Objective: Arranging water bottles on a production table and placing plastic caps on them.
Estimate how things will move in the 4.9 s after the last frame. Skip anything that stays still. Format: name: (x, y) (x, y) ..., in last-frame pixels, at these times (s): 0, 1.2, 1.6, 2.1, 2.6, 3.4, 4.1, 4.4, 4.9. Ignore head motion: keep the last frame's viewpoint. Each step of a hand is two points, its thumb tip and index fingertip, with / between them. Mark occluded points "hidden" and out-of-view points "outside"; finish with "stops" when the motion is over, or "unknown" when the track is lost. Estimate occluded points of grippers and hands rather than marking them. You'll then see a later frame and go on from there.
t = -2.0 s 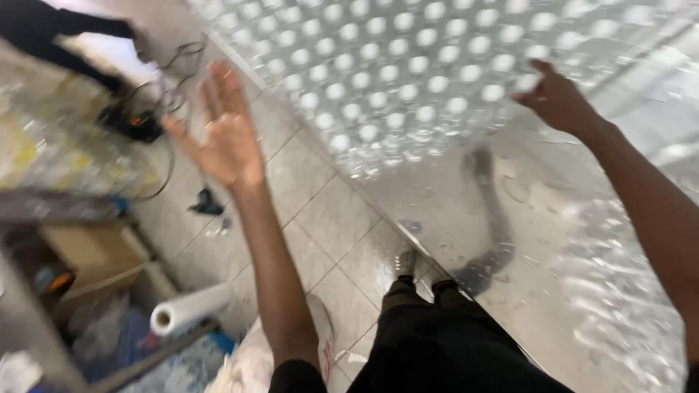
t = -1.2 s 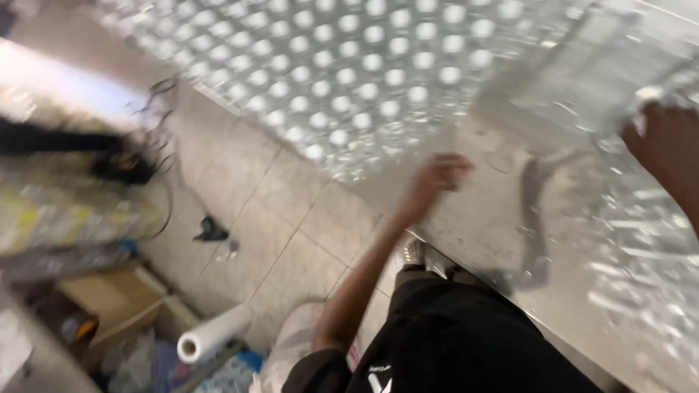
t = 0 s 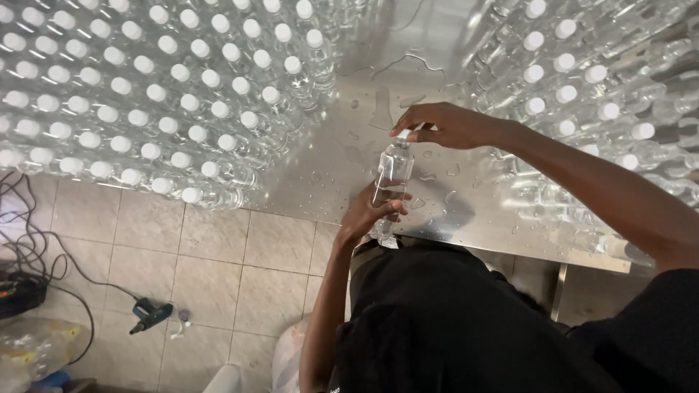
clear water bottle with white cap: (392, 183) (399, 144) (348, 61) hidden hidden hidden hidden hidden hidden
clear water bottle with white cap: hidden hidden hidden hidden (429, 149) (399, 187) (415, 230) (423, 192) (386, 91)
left hand: (403, 202)/(402, 180) (400, 173)/(379, 143) (387, 184)/(359, 156) (394, 202)/(374, 179) (449, 177)/(410, 124) (413, 198)/(409, 190) (409, 243)/(432, 241) (411, 211)/(411, 192) (398, 169)/(362, 130)
right hand: (407, 139)/(397, 135) (411, 115)/(414, 119) (334, 31)/(347, 23) (509, 47)/(531, 42) (450, 130)/(447, 116) (420, 140)/(412, 140) (465, 196)/(468, 186) (449, 162)/(457, 174) (380, 65)/(392, 52)

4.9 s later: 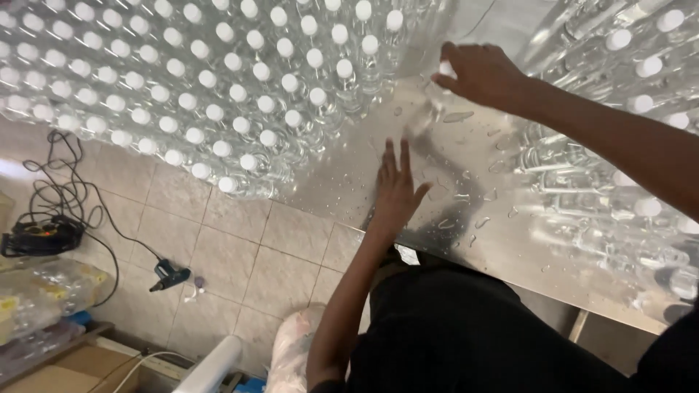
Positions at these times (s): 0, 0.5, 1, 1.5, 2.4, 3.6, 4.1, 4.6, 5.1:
clear water bottle with white cap: (433, 103) (438, 37) hidden hidden hidden hidden hidden hidden hidden
clear water bottle with white cap: hidden hidden (554, 68) (452, 179) (439, 193) (471, 216) (451, 75) hidden hidden
left hand: (432, 184)/(401, 140) (419, 216)/(394, 181) (442, 213)/(430, 183) (462, 210)/(439, 157) (449, 192)/(454, 185) (480, 244)/(456, 209) (457, 153)/(431, 108) (434, 208)/(413, 174) (449, 200)/(438, 170)
right hand: (432, 75)/(446, 62) outside (546, 50)/(573, 42) (460, 164)/(458, 149) (470, 146)/(456, 134) (493, 203)/(495, 211) (444, 48)/(457, 46) (515, 17)/(536, 23) (563, 73)/(581, 63)

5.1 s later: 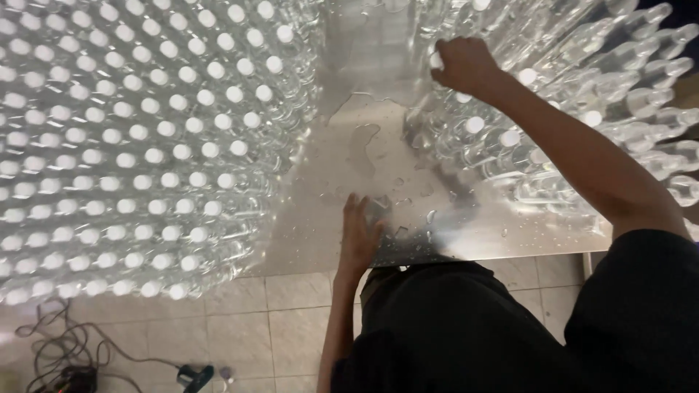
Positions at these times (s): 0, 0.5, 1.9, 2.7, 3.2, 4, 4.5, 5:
clear water bottle with white cap: (427, 96) (362, 197) (384, 283) (339, 95) hidden hidden hidden hidden
clear water bottle with white cap: hidden hidden hidden hidden hidden (381, 185) (357, 221) (369, 238)
left hand: (380, 219)/(363, 195) (385, 204)/(369, 180) (382, 281)/(413, 275) (360, 185)/(315, 158) (359, 216)/(330, 191) (408, 212)/(371, 172) (371, 211)/(365, 204) (385, 247)/(381, 222)
right hand: (430, 71)/(442, 56) (377, 147)/(371, 125) (419, 244)/(410, 222) (321, 77)/(332, 62) unknown

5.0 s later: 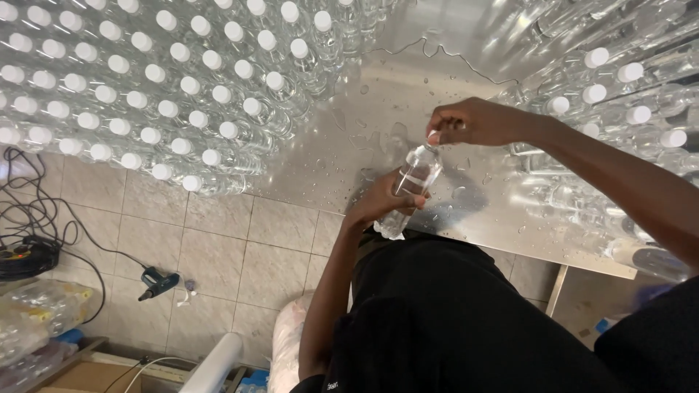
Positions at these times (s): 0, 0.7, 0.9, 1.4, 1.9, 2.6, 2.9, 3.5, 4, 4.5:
clear water bottle with white cap: (410, 188) (447, 176) (431, 166) (439, 14) hidden hidden hidden hidden hidden hidden
clear water bottle with white cap: hidden hidden hidden hidden hidden (478, 143) (453, 162) (413, 160) (439, 192) (446, 239)
left hand: (429, 200)/(424, 177) (448, 202)/(436, 182) (416, 165)/(419, 157) (419, 159)/(391, 118) (411, 184)/(383, 148) (452, 201)/(434, 153) (469, 196)/(446, 162) (436, 165)/(424, 162) (454, 224)/(444, 188) (426, 252)/(459, 265)
right hand: (429, 137)/(436, 139) (471, 124)/(488, 150) (464, 137)/(485, 145) outside outside (494, 150)/(506, 133) (474, 139)/(469, 108) (478, 161)/(473, 145) (477, 153)/(471, 146) (506, 230)/(501, 206)

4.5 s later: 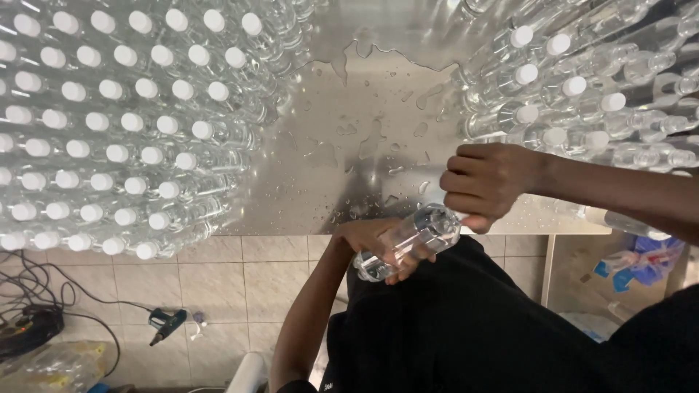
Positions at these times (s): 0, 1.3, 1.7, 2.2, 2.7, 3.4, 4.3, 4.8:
clear water bottle with white cap: hidden hidden (472, 5) (384, 142) (372, 170) (381, 197) (394, 87) hidden
left hand: (391, 261)/(429, 264) (399, 177)/(364, 146) (410, 187)/(392, 154) (403, 169)/(377, 134) (386, 165)/(383, 164) (379, 223)/(398, 192) (390, 118)/(364, 79) (414, 138)/(370, 111)
right hand: (463, 224)/(458, 198) outside outside (410, 103)/(403, 93) (426, 141)/(426, 139) (412, 156)/(407, 144) (396, 51)/(401, 62) unknown

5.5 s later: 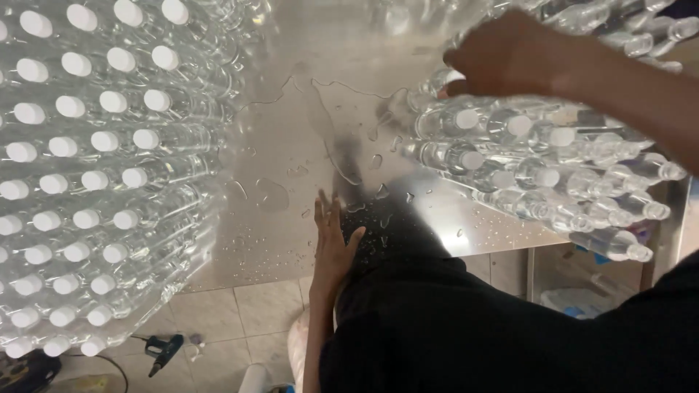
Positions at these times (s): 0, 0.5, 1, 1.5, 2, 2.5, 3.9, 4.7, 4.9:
clear water bottle with white cap: (428, 93) (377, 169) (293, 248) (297, 246) (288, 300) (301, 310) (229, 286) hidden hidden
left hand: (364, 224)/(335, 189) (387, 242)/(336, 191) (307, 251)/(305, 231) (309, 252)/(309, 234) (303, 323)/(308, 269) (310, 345)/(315, 303) (261, 279)/(215, 279) (219, 293)/(199, 301) (275, 271)/(260, 258)
right hand: (445, 97)/(477, 73) (382, 182)/(388, 156) (332, 215)/(331, 193) (330, 232)/(328, 220) (286, 271)/(274, 254) (314, 257)/(320, 234) (206, 298)/(217, 280) (285, 222)/(289, 198) (466, 129)/(494, 128)

